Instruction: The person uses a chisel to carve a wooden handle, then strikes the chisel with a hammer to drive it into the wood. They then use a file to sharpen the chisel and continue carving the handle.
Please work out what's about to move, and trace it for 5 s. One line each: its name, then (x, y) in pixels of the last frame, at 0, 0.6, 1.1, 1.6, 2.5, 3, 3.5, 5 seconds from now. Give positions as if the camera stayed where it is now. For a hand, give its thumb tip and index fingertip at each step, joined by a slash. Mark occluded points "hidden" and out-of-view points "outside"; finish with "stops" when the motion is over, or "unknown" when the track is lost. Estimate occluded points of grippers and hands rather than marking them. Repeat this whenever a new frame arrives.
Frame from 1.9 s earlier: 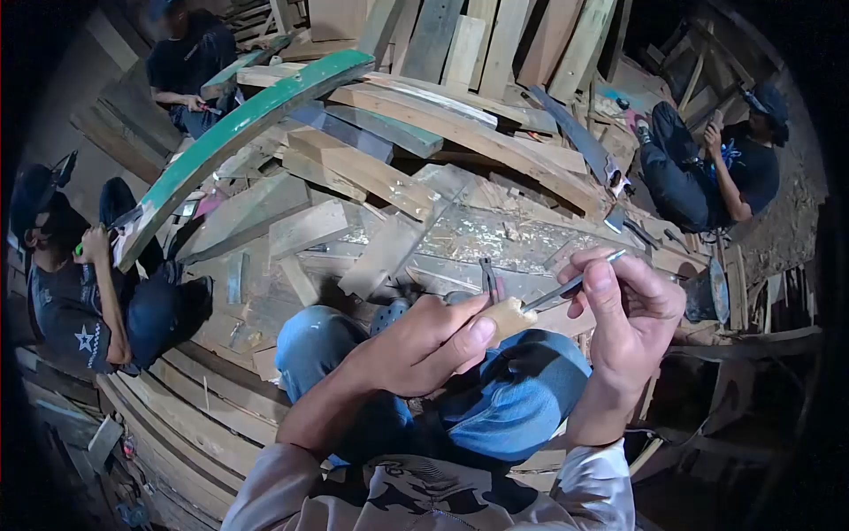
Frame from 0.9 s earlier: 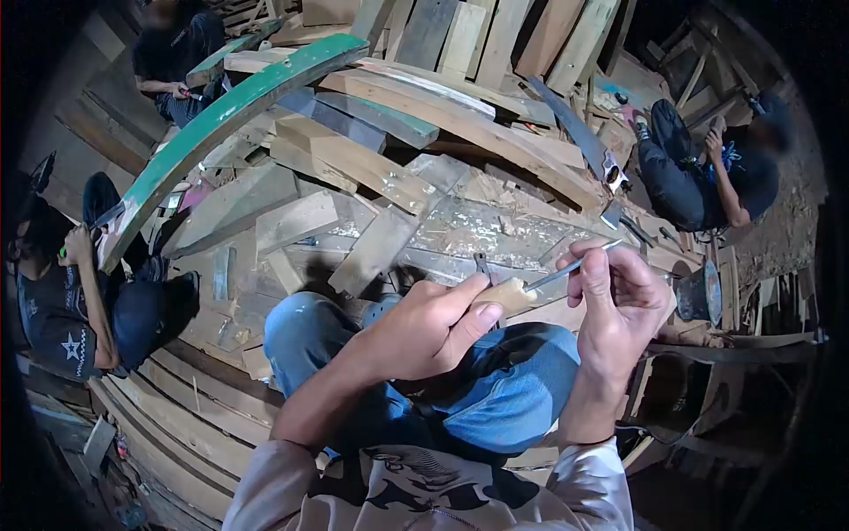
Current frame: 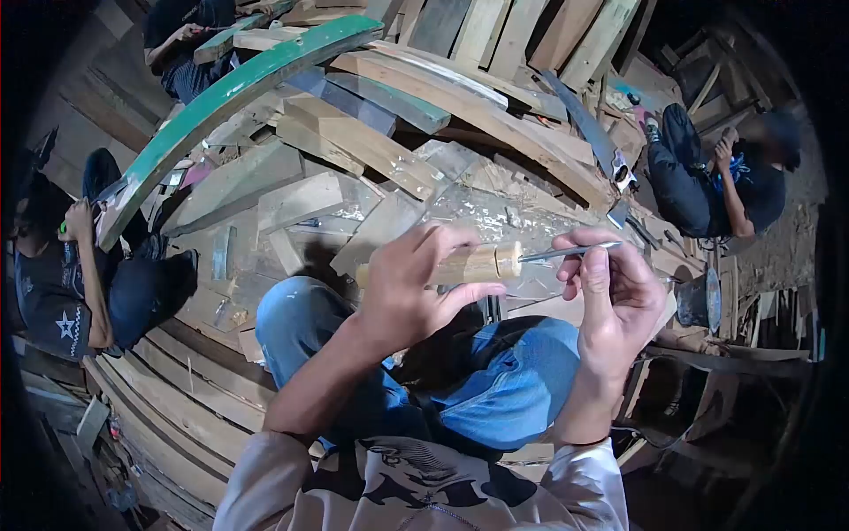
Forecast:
wooden-handled chisel: (488, 263) (485, 278) (486, 283) (488, 288) (391, 265) (355, 225) (366, 275) (343, 219)
claw hammer: hidden hidden hidden hidden hidden (525, 367) (522, 373) (456, 320)
left hand: (493, 291)/(474, 241) (481, 304)/(482, 252) (487, 308)/(488, 264) (490, 314)/(481, 273) (394, 255)/(392, 246) (348, 219)/(343, 213) (357, 238)/(353, 226) (338, 213)/(345, 205)
right hand: (593, 244)/(575, 231) (597, 254)/(581, 253) (597, 258)/(581, 266) (589, 262)/(578, 281) (578, 268)/(572, 256) (505, 378)/(526, 378) (520, 368)/(520, 371) (432, 345)/(434, 334)

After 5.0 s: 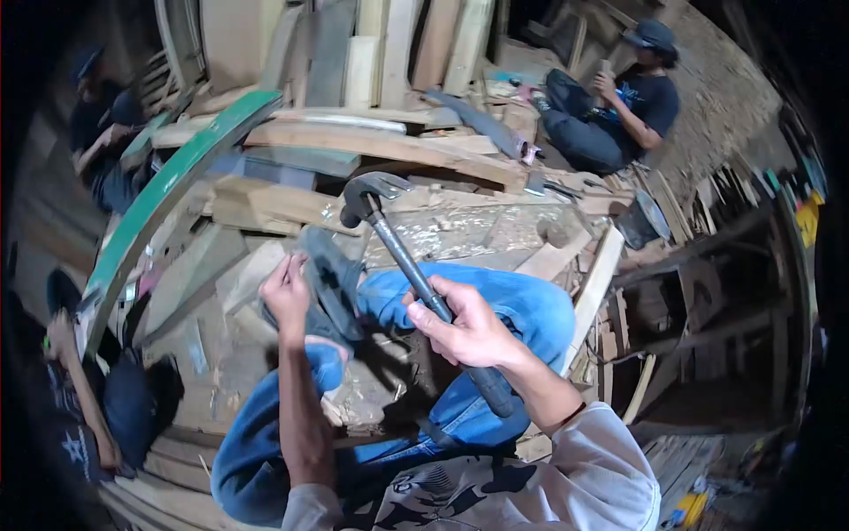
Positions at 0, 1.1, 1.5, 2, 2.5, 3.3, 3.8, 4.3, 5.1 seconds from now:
wooden-handled chisel: (300, 263) (289, 264) (290, 273) (291, 274) (290, 277) (286, 270) stops
claw hammer: (419, 283) (335, 286) (328, 281) (329, 292) (322, 260) (316, 270) (321, 288) (333, 261) (326, 257)
right hand: (408, 308)/(408, 304) (335, 299)/(348, 316) (333, 296)/(343, 315) (332, 300)/(349, 321) (329, 282)/(338, 308) (317, 281)/(333, 305) (325, 298)/(340, 322) (332, 280)/(341, 304) (328, 278)/(340, 304)

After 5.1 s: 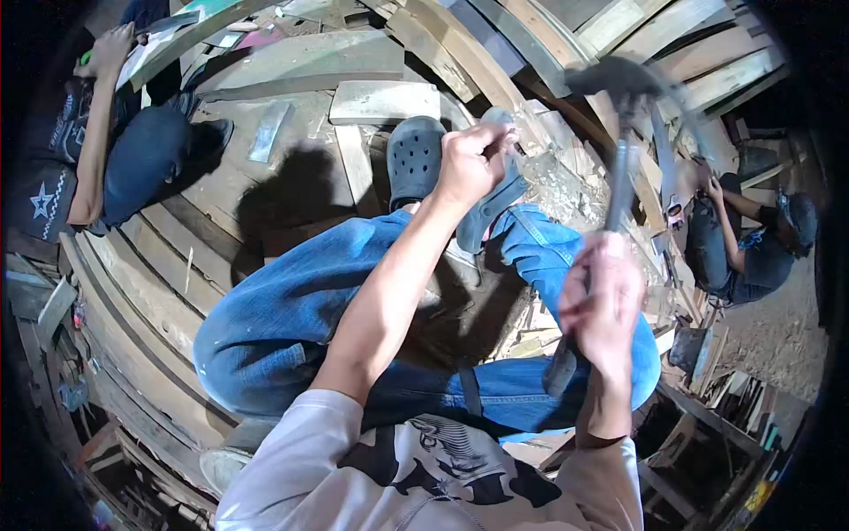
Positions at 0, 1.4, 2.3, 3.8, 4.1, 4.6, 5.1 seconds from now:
wooden-handled chisel: (494, 146) (495, 145) (494, 149) (494, 146) (488, 149) (626, 304) (665, 440)
claw hammer: (617, 210) (600, 217) (648, 208) (632, 257) (704, 336) (662, 423) hidden
left hand: (506, 133)/(512, 131) (503, 134)/(511, 130) (508, 135)/(513, 132) (512, 142)/(518, 130) (513, 149)/(511, 128) (679, 278)/(669, 280) (703, 417)/(730, 395)
right hand: (604, 233)/(577, 261) (606, 225)/(582, 255) (646, 234)/(611, 262) (637, 278)/(609, 302) (706, 350)/(677, 362) (666, 416)/(647, 423) (562, 366)/(569, 364)

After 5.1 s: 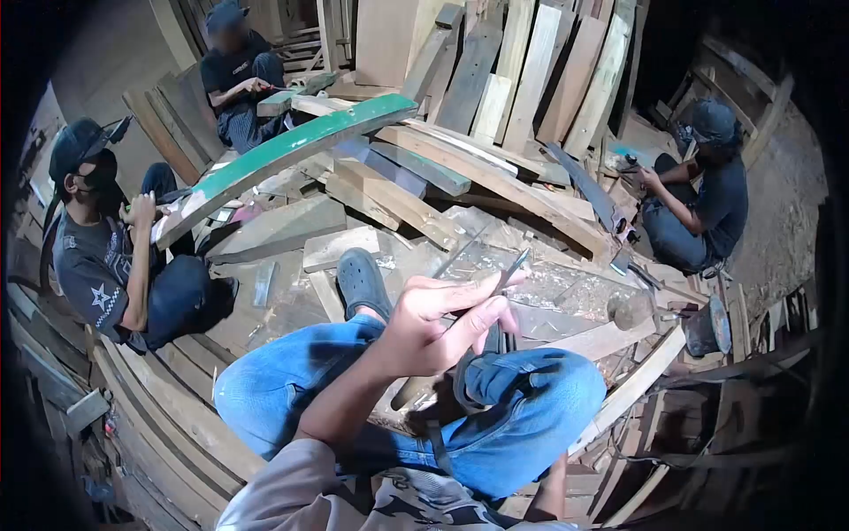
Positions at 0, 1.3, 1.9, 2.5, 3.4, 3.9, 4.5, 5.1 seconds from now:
wooden-handled chisel: (458, 332) (486, 367) (524, 372) (519, 329) (486, 285) (504, 326) (468, 332) (462, 344)
reddish sanding file: hidden (520, 322) (520, 322) (520, 322) (517, 338) (563, 337) (557, 348) (554, 348)
left hand: (497, 304)/(523, 275) (535, 325)/(548, 331) (538, 392)/(532, 385) (518, 351)/(506, 343) (493, 286)/(489, 286) (496, 336)/(487, 321) (459, 355)/(486, 313) (455, 367)/(487, 329)
right hand: (542, 403)/(553, 400) (509, 399)/(519, 398) (560, 339)/(559, 335) (555, 304)/(560, 301) (521, 346)/(531, 348) (558, 346)/(561, 341) (551, 369)/(567, 331) (550, 366)/(562, 333)

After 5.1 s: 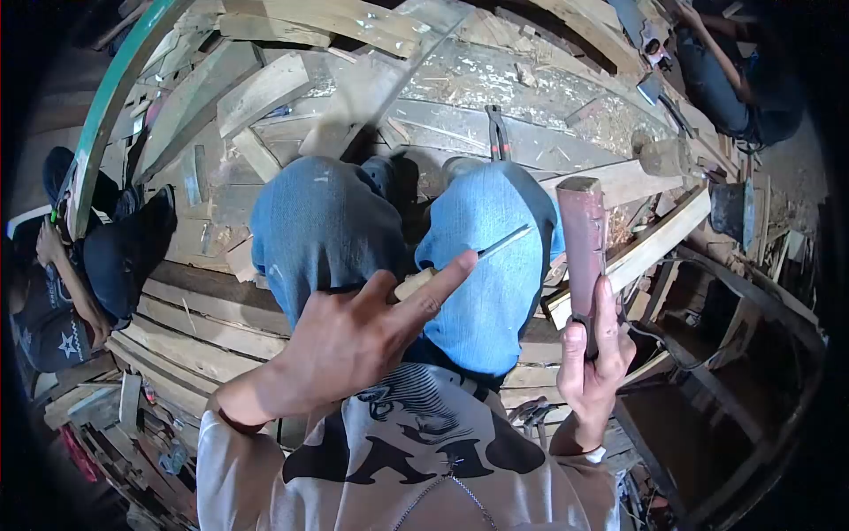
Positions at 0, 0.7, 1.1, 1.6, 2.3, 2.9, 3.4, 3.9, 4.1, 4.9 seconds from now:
wooden-handled chisel: (421, 283) (425, 278) (425, 277) (422, 276) (435, 277) (446, 265) (452, 257) (450, 261) (451, 256) (435, 275)
reddish sanding file: (584, 259) (561, 238) (561, 231) (566, 233) (563, 227) (553, 224) (544, 215) (542, 207) (586, 202) (541, 227)
left hand: (414, 316)/(465, 258) (410, 310)/(468, 258) (406, 316)/(462, 262) (409, 310)/(449, 249) (433, 298)/(412, 262) (448, 285)/(424, 273) (445, 278)/(425, 276) (441, 286)/(422, 280) (443, 280)/(420, 278) (460, 288)/(414, 287)
right hand: (576, 321)/(607, 268) (573, 317)/(570, 257) (554, 300)/(563, 237) (558, 306)/(569, 244) (559, 305)/(569, 243) (556, 307)/(562, 240) (570, 301)/(560, 237) (554, 294)/(554, 227) (597, 303)/(595, 237) (565, 305)/(560, 248)

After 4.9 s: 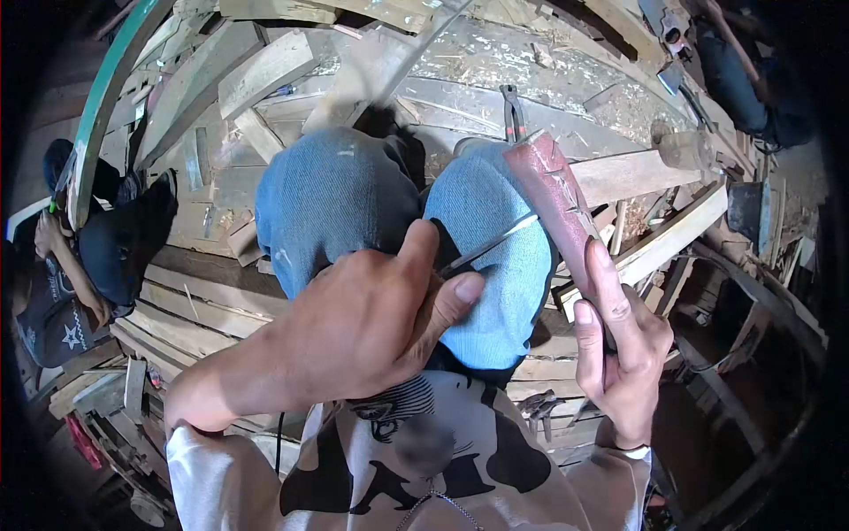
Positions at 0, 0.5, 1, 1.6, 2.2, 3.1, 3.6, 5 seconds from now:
wooden-handled chisel: (444, 271) (455, 262) (453, 277) (455, 292) (339, 248) (574, 235) (568, 230) (569, 216)
reddish sanding file: (564, 216) (620, 203) (615, 221) (601, 223) (579, 172) (685, 213) (639, 222) (617, 200)
left hand: (473, 288)/(420, 283) (463, 278)/(421, 276) (461, 310)/(419, 281) (455, 322)/(427, 280) (368, 292)/(336, 194) (559, 267)/(543, 250) (546, 240)/(549, 228) (543, 238)/(548, 217)
right hand: (589, 308)/(589, 244) (620, 285)/(638, 219) (607, 302)/(629, 245) (593, 305)/(621, 237) (582, 310)/(646, 173) (633, 294)/(661, 239) (620, 298)/(663, 239) (587, 273)/(620, 224)

